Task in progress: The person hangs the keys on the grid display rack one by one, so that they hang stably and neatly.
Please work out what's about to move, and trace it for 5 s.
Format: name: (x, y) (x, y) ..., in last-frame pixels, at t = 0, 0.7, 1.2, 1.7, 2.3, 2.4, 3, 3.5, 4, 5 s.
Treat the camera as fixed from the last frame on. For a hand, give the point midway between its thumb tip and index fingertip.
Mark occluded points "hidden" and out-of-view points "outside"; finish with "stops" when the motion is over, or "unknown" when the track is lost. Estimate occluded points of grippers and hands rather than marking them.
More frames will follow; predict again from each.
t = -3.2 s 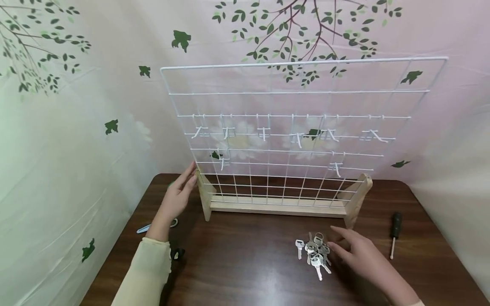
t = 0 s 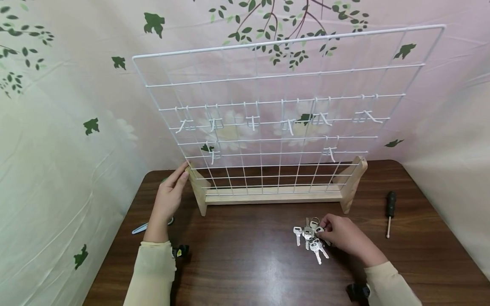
silver key with ring: (308, 226) (308, 226) (308, 226) (306, 229) (287, 221) (279, 217) (242, 204) (216, 183) (181, 157) (186, 139)
right hand: (325, 235) (323, 237) (324, 232) (312, 224) (284, 214) (278, 212) (239, 197) (212, 173) (180, 147) (219, 149)

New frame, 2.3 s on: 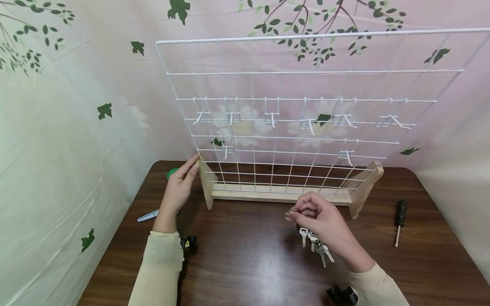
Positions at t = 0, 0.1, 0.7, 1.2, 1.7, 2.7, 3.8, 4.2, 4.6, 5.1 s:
silver key with ring: (296, 221) (289, 217) (252, 201) (227, 178) (195, 149) (201, 131) stops
right hand: (297, 215) (290, 212) (252, 195) (227, 168) (198, 139) (237, 145) (311, 244) (310, 238) (306, 235) (302, 239)

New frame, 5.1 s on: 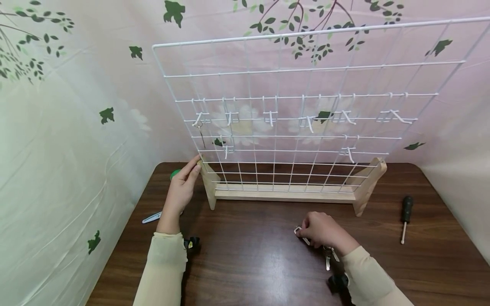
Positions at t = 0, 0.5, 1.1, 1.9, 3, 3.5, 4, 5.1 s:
silver key with ring: (302, 235) (297, 238) (267, 225) (238, 195) (220, 171) (216, 169) (217, 167) (229, 160)
right hand: (306, 238) (299, 239) (267, 219) (240, 186) (221, 164) (216, 160) (217, 159) (290, 174)

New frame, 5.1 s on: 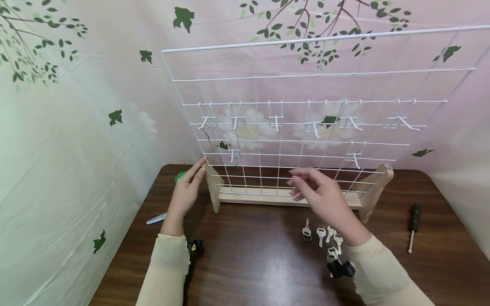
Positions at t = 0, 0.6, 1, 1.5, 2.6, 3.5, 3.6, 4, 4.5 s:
silver key with ring: (307, 229) (308, 230) (308, 230) (306, 233) (262, 178) (241, 147) (240, 146) (239, 143) (238, 136)
right hand: (294, 178) (309, 234) (310, 233) (310, 240) (256, 168) (238, 135) (238, 134) (242, 132) (275, 151)

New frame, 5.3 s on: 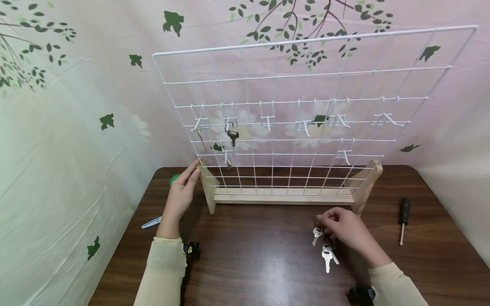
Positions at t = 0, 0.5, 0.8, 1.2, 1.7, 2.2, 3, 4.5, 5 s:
silver key with ring: (317, 235) (316, 235) (315, 237) (314, 238) (313, 237) (313, 235) (279, 201) (272, 147) (272, 133)
right hand: (325, 221) (327, 235) (323, 237) (319, 237) (316, 237) (313, 234) (280, 200) (273, 137) (275, 140)

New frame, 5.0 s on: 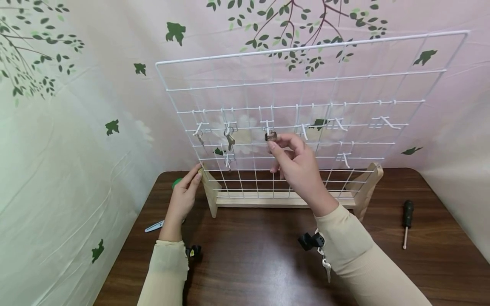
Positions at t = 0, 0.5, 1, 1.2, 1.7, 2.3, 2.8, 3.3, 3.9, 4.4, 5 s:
silver key with ring: hidden (321, 225) (321, 225) (321, 225) (319, 225) (318, 226) (321, 228) (314, 222) (301, 191) (298, 160) (298, 153)
right hand: (274, 143) (311, 156) (331, 211) (335, 220) (326, 228) (325, 227) (325, 227) (316, 217) (308, 186) (308, 155) (309, 146)

